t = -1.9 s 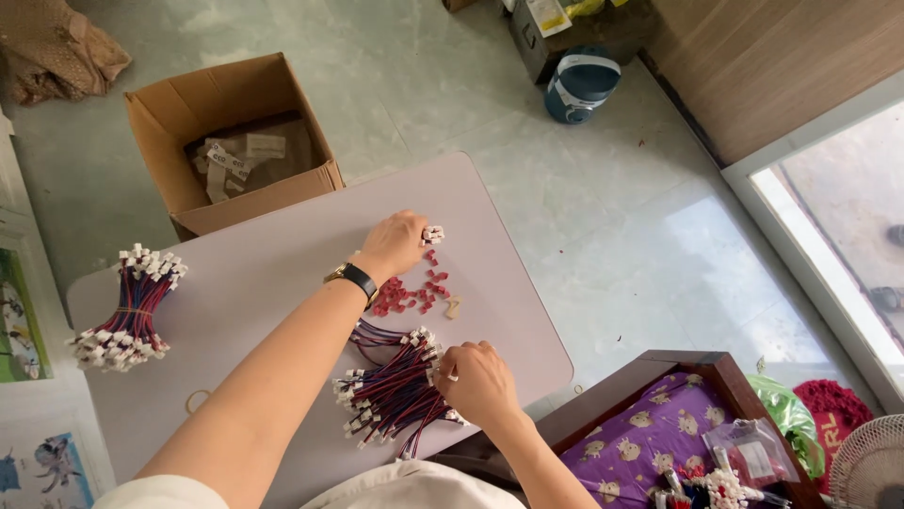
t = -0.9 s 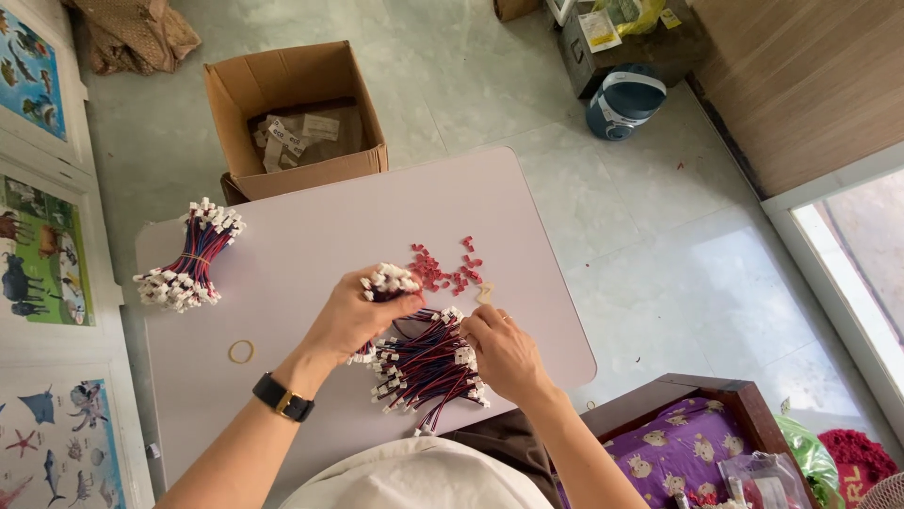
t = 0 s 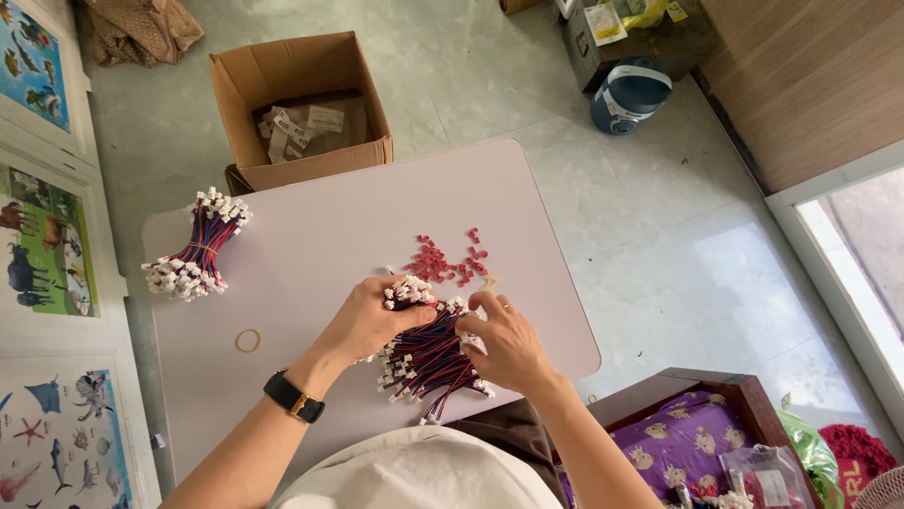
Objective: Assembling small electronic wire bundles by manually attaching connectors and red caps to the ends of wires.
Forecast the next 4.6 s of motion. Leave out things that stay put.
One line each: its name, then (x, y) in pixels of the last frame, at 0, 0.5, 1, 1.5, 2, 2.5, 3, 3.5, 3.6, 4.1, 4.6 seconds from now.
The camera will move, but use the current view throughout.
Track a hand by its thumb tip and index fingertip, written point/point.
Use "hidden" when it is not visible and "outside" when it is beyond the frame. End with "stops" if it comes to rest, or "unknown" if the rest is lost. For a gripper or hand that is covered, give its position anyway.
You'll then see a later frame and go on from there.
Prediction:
small bundle of red and blue wires with white connectors: (405, 296) (426, 305) (423, 298) (426, 283) (428, 237) (481, 217) (467, 242) (452, 263) (450, 264) (448, 271) (441, 221)
single red and blue wire with white connectors: hidden hidden hidden hidden hidden (449, 293) (454, 287) (467, 284) (467, 285) (466, 285) hidden
left hand: (438, 318)/(430, 308) (448, 321)/(445, 307) (450, 312)/(443, 307) (451, 299)/(449, 298) (444, 256)/(437, 269) (475, 227)/(469, 225) (497, 268)/(483, 270) (481, 286)/(462, 286) (477, 286)/(460, 289) (476, 282)/(457, 291) (452, 240)/(445, 238)
right hand: (470, 346)/(458, 331) (457, 303)/(457, 299) (451, 299)/(450, 304) (464, 286)/(458, 290) (473, 359)/(479, 352) (467, 305)/(467, 306) (485, 265)/(481, 267) (485, 272)/(485, 266) (484, 271)/(481, 275) (480, 271)/(471, 280) (464, 308)/(467, 302)

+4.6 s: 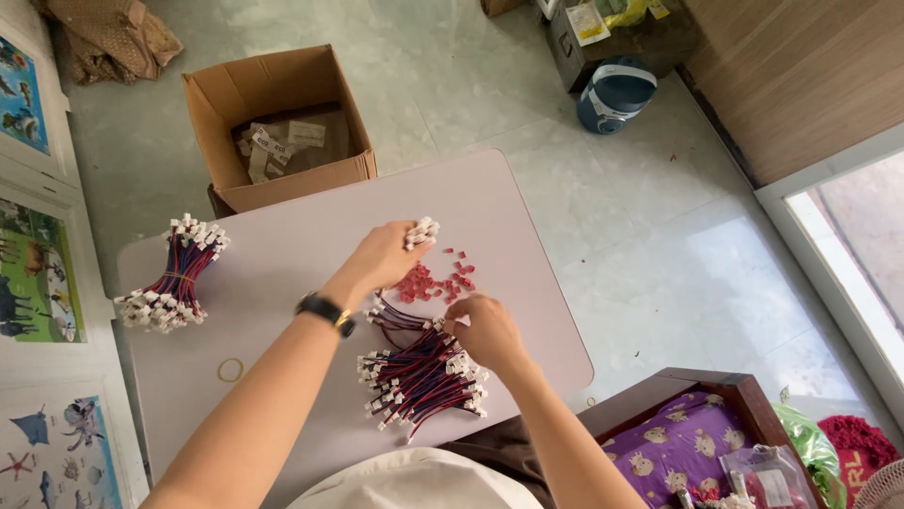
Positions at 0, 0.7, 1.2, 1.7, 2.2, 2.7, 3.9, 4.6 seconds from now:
small bundle of red and blue wires with white connectors: (418, 236) (449, 251) (433, 282) (424, 286) (425, 291) (435, 286) hidden (272, 322)
single red and blue wire with white connectors: (421, 324) (444, 292) (448, 302) (445, 299) (449, 298) (453, 285) hidden hidden
left hand: (429, 255)/(423, 253) (469, 275)/(457, 272) (453, 295)/(441, 303) (447, 300)/(432, 306) (444, 306)/(438, 299) (443, 289)/(441, 294) (314, 282)/(304, 259) (441, 247)/(441, 247)
right hand: (446, 325)/(449, 318) (462, 274)/(460, 281) (460, 283)/(458, 288) (462, 286)/(455, 297) (463, 284)/(453, 293) (460, 277)/(454, 289) (447, 335)/(450, 332) (476, 296)/(471, 293)

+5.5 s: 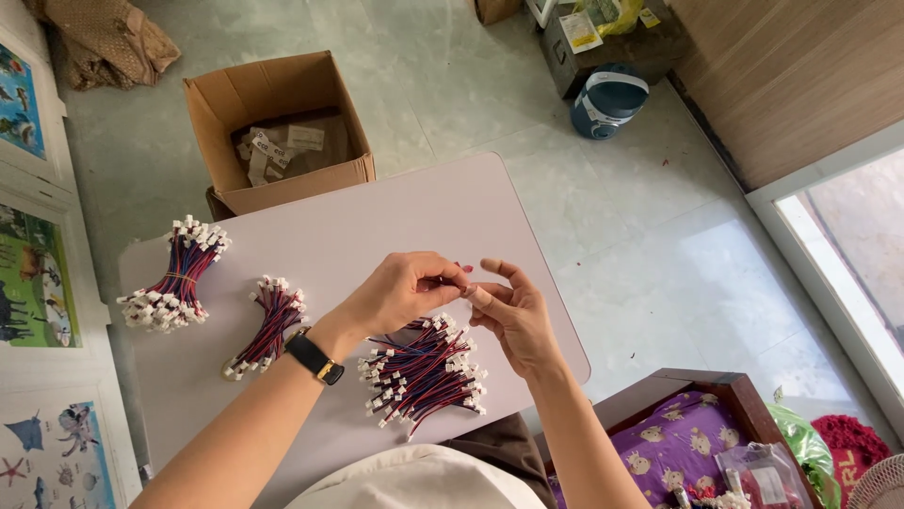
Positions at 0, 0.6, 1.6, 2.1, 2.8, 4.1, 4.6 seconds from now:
thin bunch of red and blue wires with white connectors: (449, 290) (439, 290) (436, 301) (434, 293) (442, 268) (435, 282) (440, 270)
single red and blue wire with white connectors: hidden hidden hidden hidden hidden (447, 330) (428, 311)
left hand: (458, 294)/(466, 291) (460, 295)/(467, 287) (460, 306)/(464, 301) (452, 301)/(465, 293) (437, 273)/(434, 269) (425, 292)/(431, 289) (451, 296)/(454, 286)
right hand: (470, 289)/(481, 266) (465, 287)/(460, 295) (464, 296)/(460, 301) (463, 294)/(458, 298) (465, 329)/(460, 320) (472, 316)/(468, 316) (452, 292)/(451, 297)

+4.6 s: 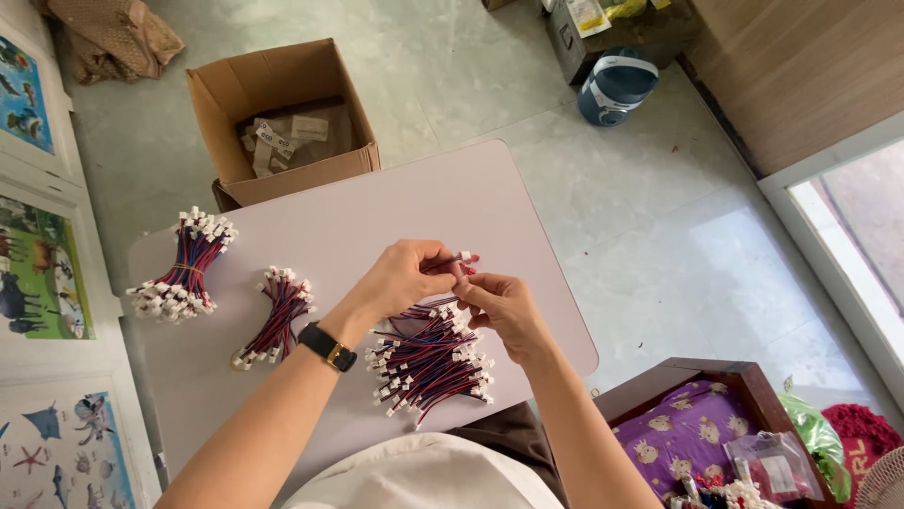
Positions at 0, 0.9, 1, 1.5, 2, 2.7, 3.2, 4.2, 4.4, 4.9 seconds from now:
thin bunch of red and blue wires with white connectors: (444, 262) (445, 282) (443, 283) (430, 243) (462, 239) (450, 307) (439, 300) (442, 296) (421, 256) (451, 267)
single red and blue wire with white connectors: (432, 303) (457, 290) (458, 287) hidden hidden hidden hidden hidden hidden hidden
single red and blue wire with white connectors: hidden hidden hidden hidden (455, 333) (461, 322) (459, 306) (456, 296) hidden hidden
left hand: (454, 287)/(458, 277) (455, 295)/(466, 279) (454, 297)/(465, 282) (435, 251)/(440, 252) (455, 245)/(453, 244) (461, 319)/(466, 306) (458, 306)/(462, 301) (457, 298)/(469, 288) (433, 266)/(433, 264) (450, 277)/(442, 278)
right hand: (456, 284)/(454, 289) (465, 285)/(459, 290) (465, 284)/(459, 291) (466, 340)/(474, 315) (476, 331)/(476, 320) (476, 308)/(484, 301) (468, 297)/(463, 305) (465, 283)/(459, 291) (471, 307)/(473, 300) (473, 297)/(478, 301)

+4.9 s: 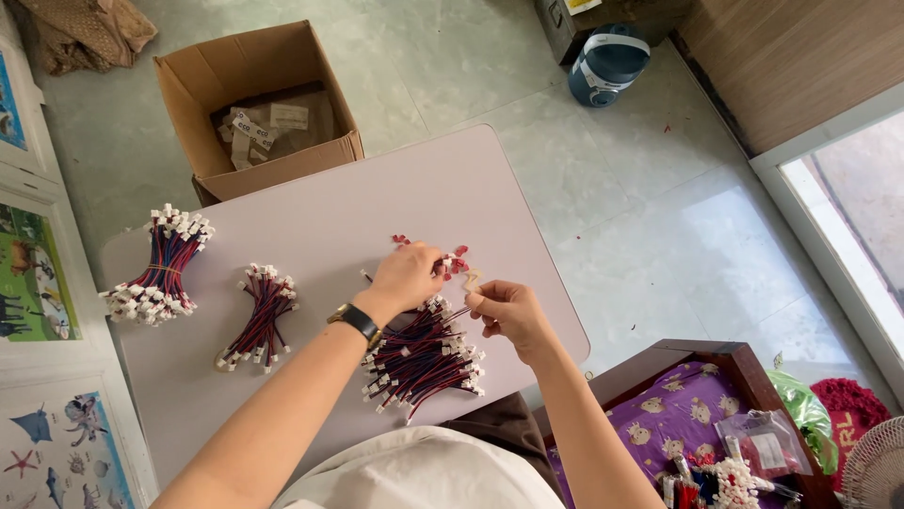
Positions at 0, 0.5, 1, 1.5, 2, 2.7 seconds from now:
thin bunch of red and blue wires with white connectors: (441, 264) (431, 289) (421, 286) (425, 290) (422, 282) (456, 251)
single red and blue wire with white connectors: (446, 318) (445, 305) (433, 312) (437, 295) (437, 285) hidden
left hand: (440, 275)/(432, 276) (449, 295)/(460, 284) (438, 301)/(442, 292) (431, 296)/(440, 290) (443, 288)/(436, 290) (452, 264)/(450, 255)
right hand: (463, 295)/(468, 299) (461, 285)/(458, 288) (456, 289)/(450, 295) (452, 285)/(448, 292) (451, 273)/(446, 284) (469, 324)/(461, 310)

